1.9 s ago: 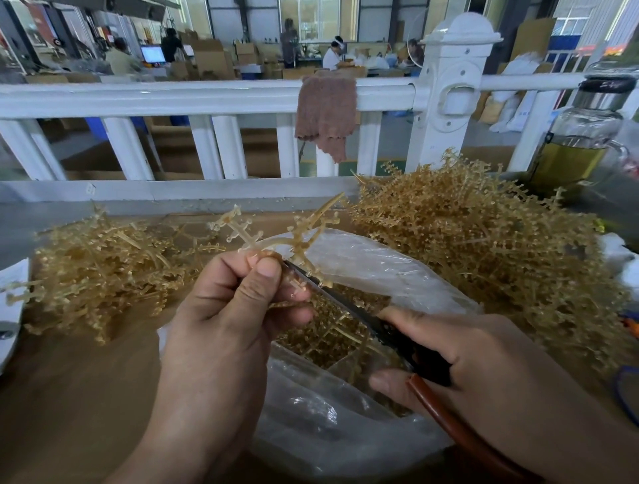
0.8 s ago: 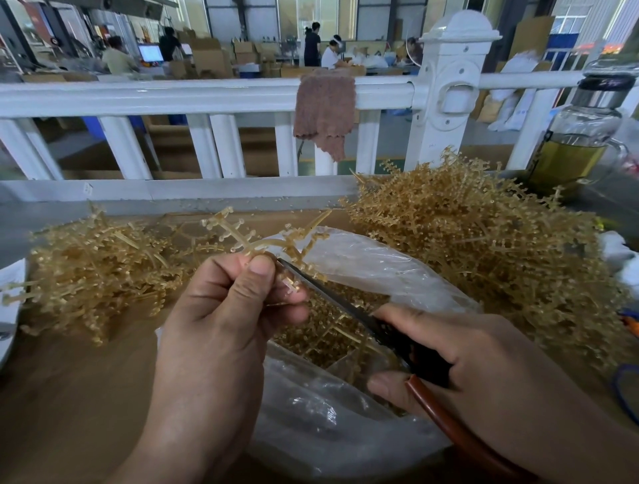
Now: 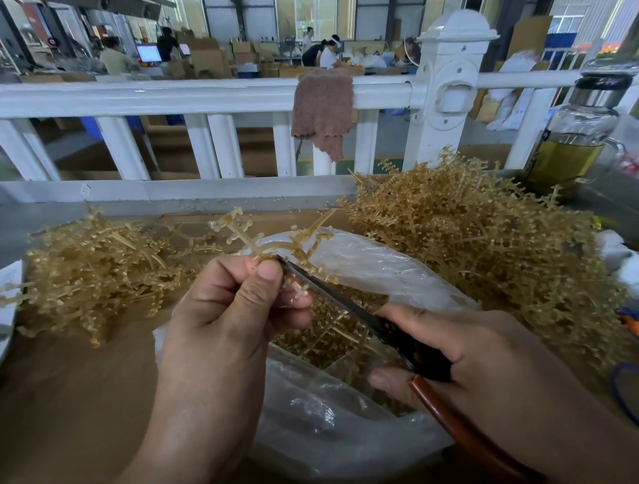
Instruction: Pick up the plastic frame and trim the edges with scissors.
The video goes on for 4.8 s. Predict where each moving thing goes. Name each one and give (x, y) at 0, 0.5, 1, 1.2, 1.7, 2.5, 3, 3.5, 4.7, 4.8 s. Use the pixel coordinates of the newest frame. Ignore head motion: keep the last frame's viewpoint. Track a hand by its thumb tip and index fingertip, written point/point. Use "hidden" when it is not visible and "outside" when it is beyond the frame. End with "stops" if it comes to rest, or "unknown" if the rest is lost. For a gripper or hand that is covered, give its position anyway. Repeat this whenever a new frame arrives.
left hand: (271, 270)/(279, 282) (270, 272)/(278, 282) (270, 271)/(286, 286) (273, 271)/(289, 284) (279, 268)/(286, 282) (271, 268)/(288, 282) (270, 264)/(278, 278) (262, 264)/(275, 285) (251, 261)/(259, 276) (247, 262)/(250, 264)
right hand: (378, 389)/(361, 313) (375, 389)/(365, 308) (372, 400)/(360, 285) (371, 399)/(357, 300) (378, 407)/(358, 292) (371, 402)/(351, 312) (374, 390)/(369, 324) (370, 391)/(365, 320) (365, 404)/(355, 325) (360, 409)/(348, 336)

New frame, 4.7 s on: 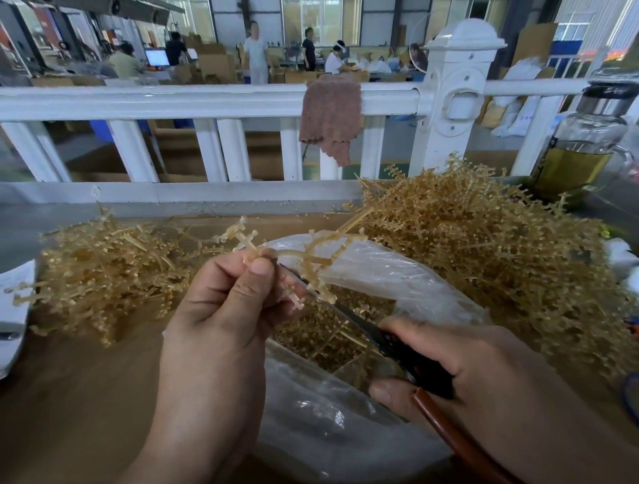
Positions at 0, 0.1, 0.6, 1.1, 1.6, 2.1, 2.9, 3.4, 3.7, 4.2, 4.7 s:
scissors with red-brown handles: (410, 361) (413, 358) (410, 345) (415, 347) (417, 350) (416, 353) (415, 354) (418, 352) (418, 352) (412, 355) (405, 360)
amber branched plastic frame: (282, 257) (280, 258) (308, 288) (304, 286) (305, 284) (308, 286) (306, 291) (315, 294) (315, 294) (309, 300) (303, 299)
left hand: (264, 265)/(273, 280) (260, 266)/(263, 267) (280, 275)/(281, 280) (284, 269)/(273, 285) (287, 273)/(288, 288) (301, 267)/(301, 272) (290, 279)/(296, 288) (302, 283)/(294, 291) (301, 280)/(306, 294) (285, 274)/(303, 289) (279, 274)/(299, 288)
right hand: (378, 408)/(366, 329) (373, 413)/(359, 340) (378, 393)/(362, 324) (394, 400)/(377, 304) (384, 390)/(368, 313) (383, 392)/(367, 320) (376, 379)/(371, 319) (382, 389)/(374, 285) (383, 386)/(376, 296) (379, 391)/(369, 318) (375, 398)/(360, 317)

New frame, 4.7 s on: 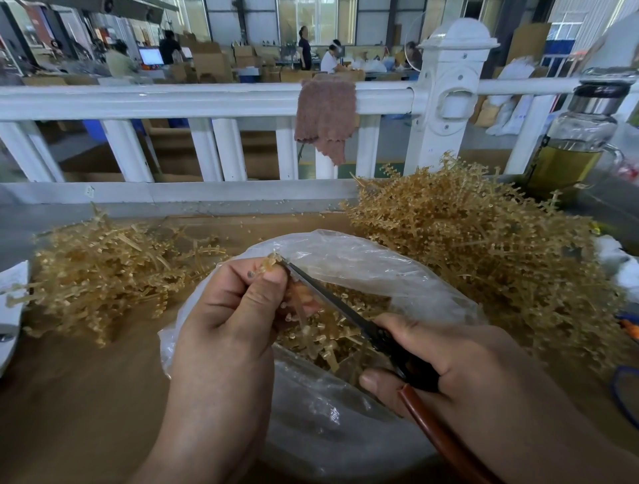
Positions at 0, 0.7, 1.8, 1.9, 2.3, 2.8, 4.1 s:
scissors with red-brown handles: (398, 356) (399, 352) (403, 351) (403, 351) (405, 344) (406, 347) (412, 352)
amber branched plastic frame: (298, 297) (298, 298) (292, 295) (293, 294) (303, 301) (280, 295) (291, 300)
left hand: (273, 272)/(294, 286) (272, 267)/(279, 272) (274, 268)/(279, 271) (275, 268)/(280, 273) (288, 273)/(288, 270) (268, 268)/(279, 279) (291, 279)/(291, 283)
right hand: (369, 394)/(354, 315) (371, 376)/(368, 326) (361, 387)/(362, 290) (368, 380)/(369, 298) (375, 370)/(383, 287) (375, 392)/(369, 307) (386, 388)/(371, 301)

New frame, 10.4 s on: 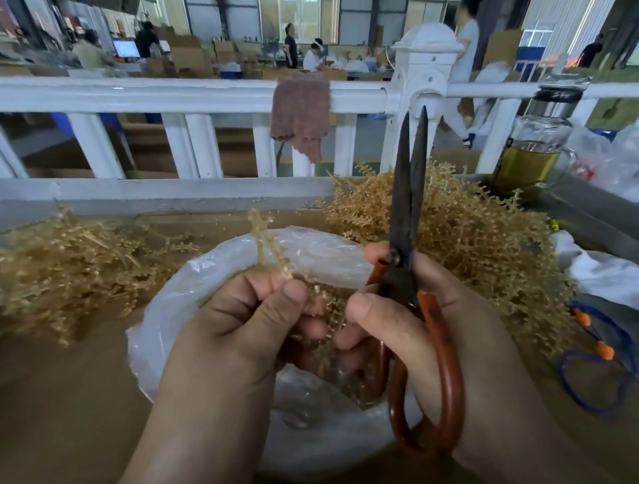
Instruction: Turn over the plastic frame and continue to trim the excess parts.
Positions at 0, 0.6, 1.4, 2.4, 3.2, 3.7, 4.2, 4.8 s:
scissors with red-brown handles: (402, 284) (369, 322) (368, 338) (373, 341) (368, 341) stops
amber branched plastic frame: (283, 267) (197, 236) (195, 236) (183, 230) (185, 233) (185, 234) (188, 235) (190, 238)
left hand: (317, 297)/(316, 302) (249, 270)/(232, 267) (246, 262)/(227, 265) (233, 269)/(218, 261) (231, 267)/(220, 263) (228, 267)/(220, 263) (231, 265)/(221, 265) (228, 264)/(226, 267)
right hand: (353, 299)/(351, 251) (338, 380)/(328, 280) (334, 398)/(319, 309) (338, 401)/(316, 314) (332, 395)/(313, 299) (330, 388)/(317, 293) (328, 395)/(319, 291) (334, 391)/(333, 288)

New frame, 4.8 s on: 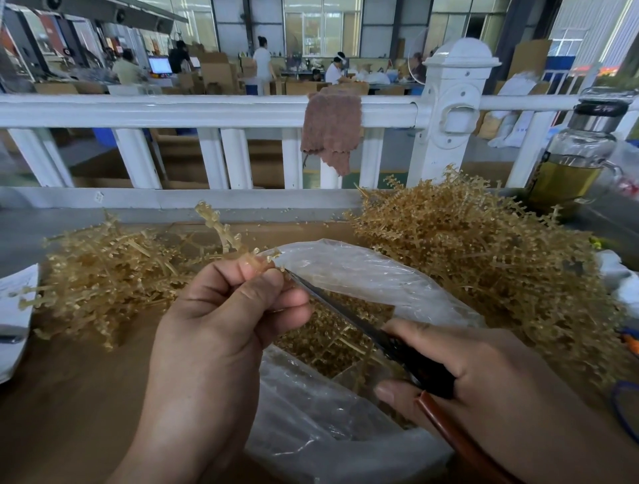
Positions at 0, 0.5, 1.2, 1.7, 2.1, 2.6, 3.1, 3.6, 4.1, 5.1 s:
amber branched plastic frame: (241, 251) (252, 251) (257, 253) (254, 251) (264, 252) (270, 255) (270, 253) (268, 253) (271, 257) (276, 256)
left hand: (276, 278)/(273, 281) (295, 285)/(275, 286) (293, 289)/(282, 289) (289, 285)/(281, 288) (285, 275)/(291, 284) (291, 282)/(294, 291) (292, 282)/(296, 293) (311, 283)/(293, 293) (287, 279)/(293, 294) (298, 284)/(301, 296)
right hand: (384, 413)/(377, 305) (384, 396)/(371, 328) (387, 389)/(373, 325) (381, 399)/(373, 314) (381, 398)/(369, 329) (381, 396)/(367, 329) (384, 389)/(376, 309) (380, 398)/(372, 304) (366, 414)/(362, 298) (371, 415)/(356, 307)

